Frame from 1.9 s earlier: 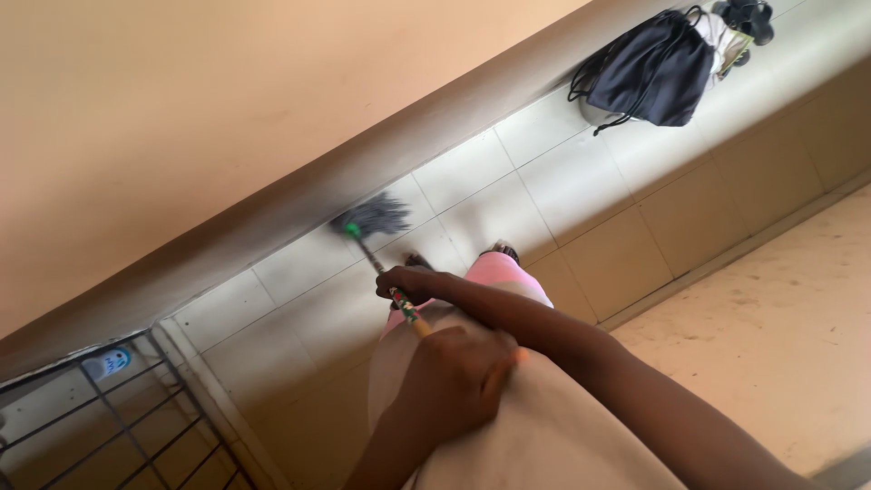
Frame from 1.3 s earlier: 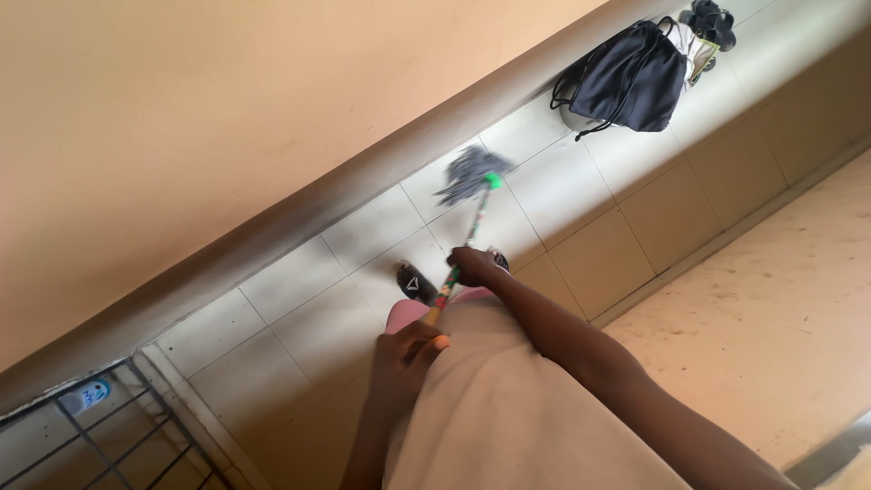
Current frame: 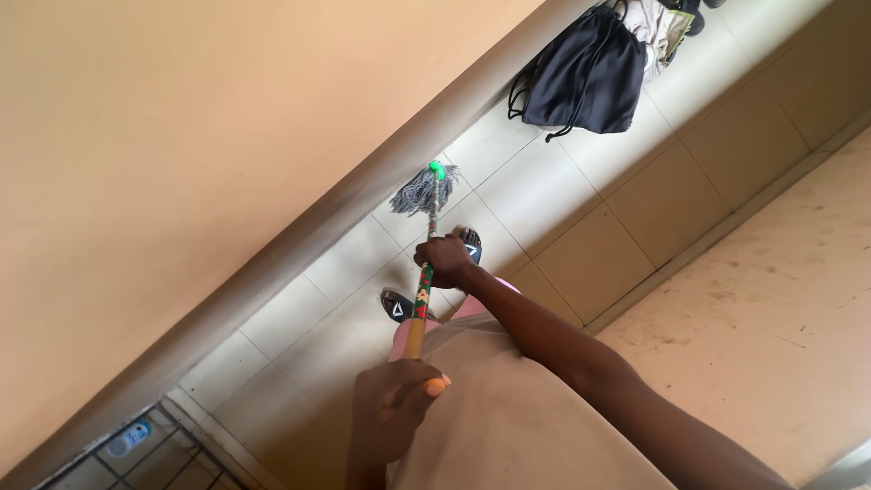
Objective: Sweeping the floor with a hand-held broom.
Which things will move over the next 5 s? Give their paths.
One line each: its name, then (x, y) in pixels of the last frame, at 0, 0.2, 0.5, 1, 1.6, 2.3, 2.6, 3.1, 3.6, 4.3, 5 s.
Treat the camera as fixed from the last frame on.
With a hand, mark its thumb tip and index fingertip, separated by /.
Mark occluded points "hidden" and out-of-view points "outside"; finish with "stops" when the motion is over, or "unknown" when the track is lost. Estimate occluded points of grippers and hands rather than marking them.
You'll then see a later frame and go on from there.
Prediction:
grey string mop with patterned handle: (433, 225) (451, 214) (494, 201) (468, 226) (530, 164) (579, 202) (569, 147) (564, 191) (521, 317) (529, 231) (545, 293)
left hand: (439, 382)/(437, 382) (450, 364)/(448, 364) (477, 325)/(470, 326) (601, 341)/(574, 340) (527, 291)/(513, 292) (618, 103)/(607, 124) (640, 118)/(633, 125) (575, 152)/(575, 162) (560, 261)/(545, 270) (519, 344)/(529, 339) (568, 286)/(563, 282)
right hand: (426, 273)/(428, 269) (440, 261)/(440, 259) (470, 246)/(468, 238) (441, 277)/(443, 268) (479, 211)/(488, 211) (503, 208)/(506, 211) (486, 168)/(496, 172) (477, 191)/(486, 197) (457, 282)/(455, 276) (465, 226)/(469, 233) (473, 266)/(474, 263)

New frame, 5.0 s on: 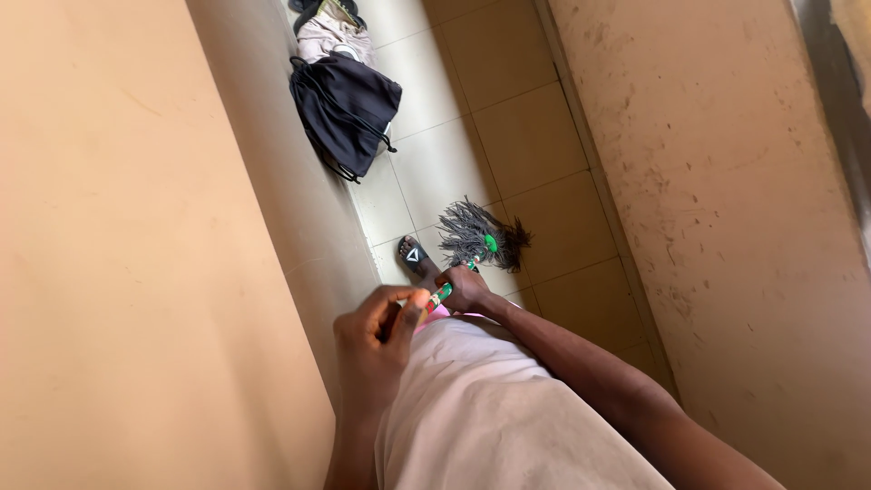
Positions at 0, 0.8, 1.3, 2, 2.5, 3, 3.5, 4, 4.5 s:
grey string mop with patterned handle: (471, 265) (395, 194) (425, 186) (356, 155) (446, 110) (483, 102) (404, 129) (441, 124) (291, 129)
left hand: (419, 298)/(419, 295) (364, 228)/(371, 231) (349, 151)/(354, 161) (351, 172)/(355, 170) (462, 141)/(457, 139) (472, 127)/(470, 123) (500, 128)/(485, 124) (362, 156)/(368, 171) (270, 137)/(270, 134)
right hand: (443, 299)/(443, 294) (389, 255)/(395, 244) (406, 228)/(411, 226) (357, 204)/(364, 206) (443, 190)/(447, 183) (467, 187)/(470, 181) (418, 203)/(413, 199) (434, 188)/(436, 184) (331, 201)/(330, 192)

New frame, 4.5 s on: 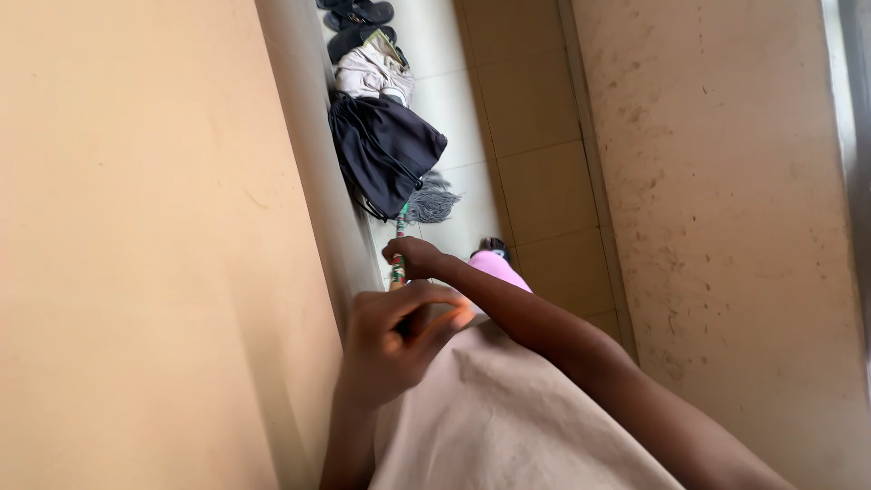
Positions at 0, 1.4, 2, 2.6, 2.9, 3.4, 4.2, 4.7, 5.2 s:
grey string mop with patterned handle: (400, 230) (506, 185) (565, 187) (446, 274) (475, 270) (496, 291) (562, 325) (607, 352) (593, 338)
left hand: (468, 317)/(462, 309) (648, 237)/(645, 233) (571, 261)/(562, 263) (498, 391)/(487, 386) (507, 412)/(501, 408) (500, 390)/(491, 389) (615, 484)/outside outside/(600, 489) outside
right hand: (396, 273)/(395, 263) (487, 243)/(486, 234) (520, 236)/(518, 231) (419, 318)/(421, 309) (453, 306)/(452, 293) (468, 319)/(464, 306) (505, 345)/(508, 342) (526, 360)/(535, 359) (525, 363)/(526, 348)

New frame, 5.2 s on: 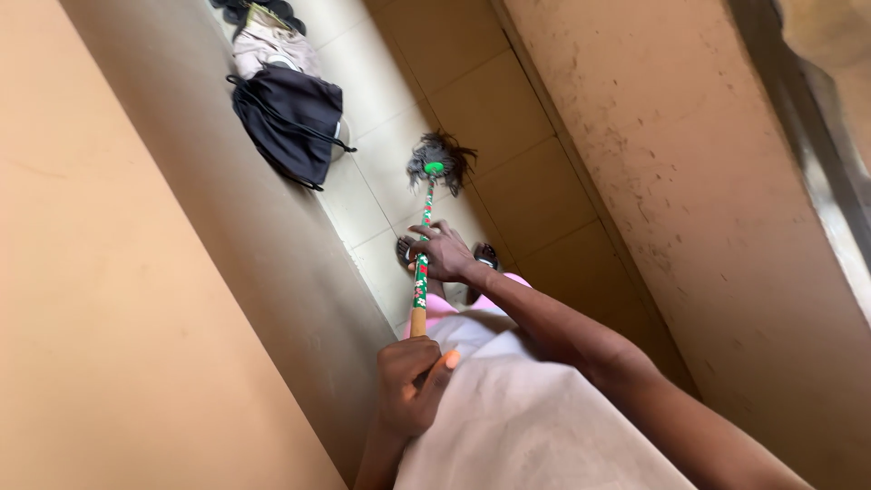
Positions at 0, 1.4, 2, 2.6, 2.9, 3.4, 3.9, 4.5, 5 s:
grey string mop with patterned handle: (426, 216) (408, 203) (310, 123) (342, 178) (370, 174) (498, 244) (581, 301) (567, 215) (596, 256)
left hand: (455, 353)/(424, 377) (347, 232)/(357, 256) (256, 164)/(249, 175) (168, 110)/(202, 154) (287, 198)/(278, 230) (409, 229)/(400, 263) (551, 301)/(529, 321) (601, 331)/(576, 330) (598, 239)/(579, 260)
right hand: (413, 271)/(413, 256) (371, 235)/(380, 229) (296, 160)/(316, 167) (328, 214)/(336, 212) (344, 201)/(358, 209) (439, 270)/(440, 264) (502, 286)/(513, 298) (497, 225)/(502, 231) (509, 249)/(517, 252)

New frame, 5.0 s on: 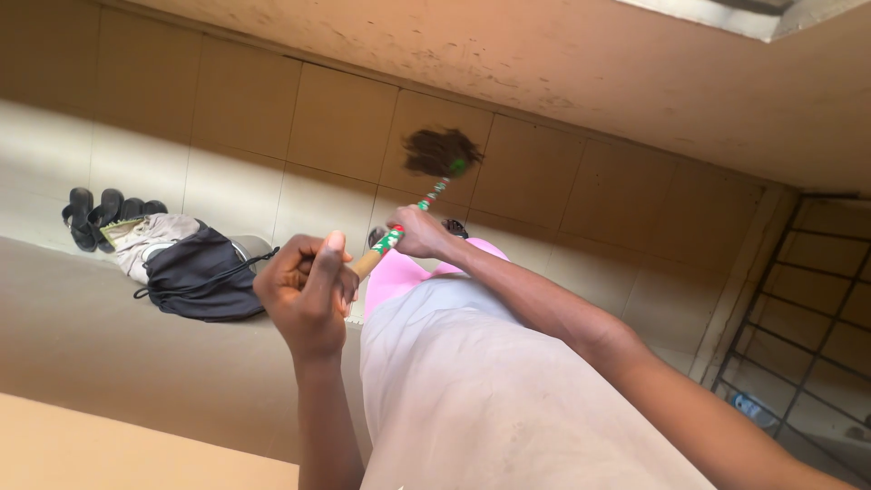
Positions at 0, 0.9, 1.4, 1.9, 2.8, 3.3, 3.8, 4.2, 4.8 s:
grey string mop with patterned handle: (425, 204) (265, 168) (216, 158) (364, 174) (274, 133) (479, 123) (437, 98) (358, 96) (450, 139)
left hand: (336, 239)/(342, 265) (167, 201)/(170, 216) outside (242, 160)/(249, 175) (125, 162)/(140, 169) (384, 122)/(395, 131) (447, 110)/(445, 122) (454, 138)/(449, 143) (341, 124)/(348, 124)
right hand: (393, 244)/(402, 238) (275, 225)/(294, 219) (229, 223)/(238, 208) (362, 216)/(368, 209) (294, 205)/(297, 195) (455, 183)/(459, 181) (414, 162)/(430, 153) (381, 169)/(377, 155) (435, 183)/(441, 184)

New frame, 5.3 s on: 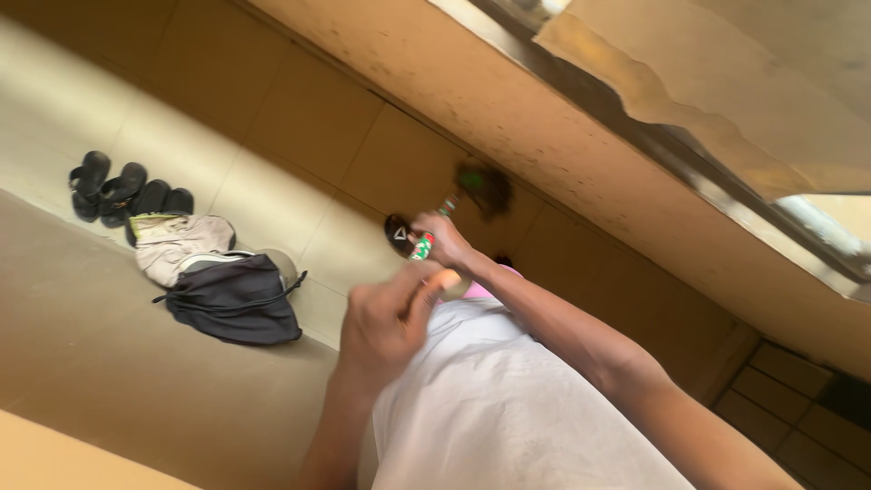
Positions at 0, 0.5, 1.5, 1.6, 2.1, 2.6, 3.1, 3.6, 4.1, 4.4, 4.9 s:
grey string mop with patterned handle: (445, 208) (375, 186) (314, 188) (312, 186) (416, 216) (351, 202) (399, 241) (545, 315) (433, 291) (421, 293) (440, 300)
left hand: (440, 276)/(441, 272) (348, 255)/(349, 263) (402, 282)/(400, 284) (384, 272)/(385, 277) (343, 240)/(359, 251) (341, 289)/(335, 283) (473, 325)/(456, 332) (479, 375)/(489, 382) (545, 410)/(529, 421) (505, 393)/(499, 411) (359, 387)/(374, 399)
right hand: (413, 242)/(419, 239) (359, 230)/(377, 226) (349, 230)/(351, 215) (345, 232)/(348, 218) (409, 256)/(407, 247) (356, 254)/(362, 234) (393, 271)/(401, 260) (489, 326)/(487, 321) (419, 313)/(422, 302) (409, 314)/(402, 292) (405, 318)/(405, 301)

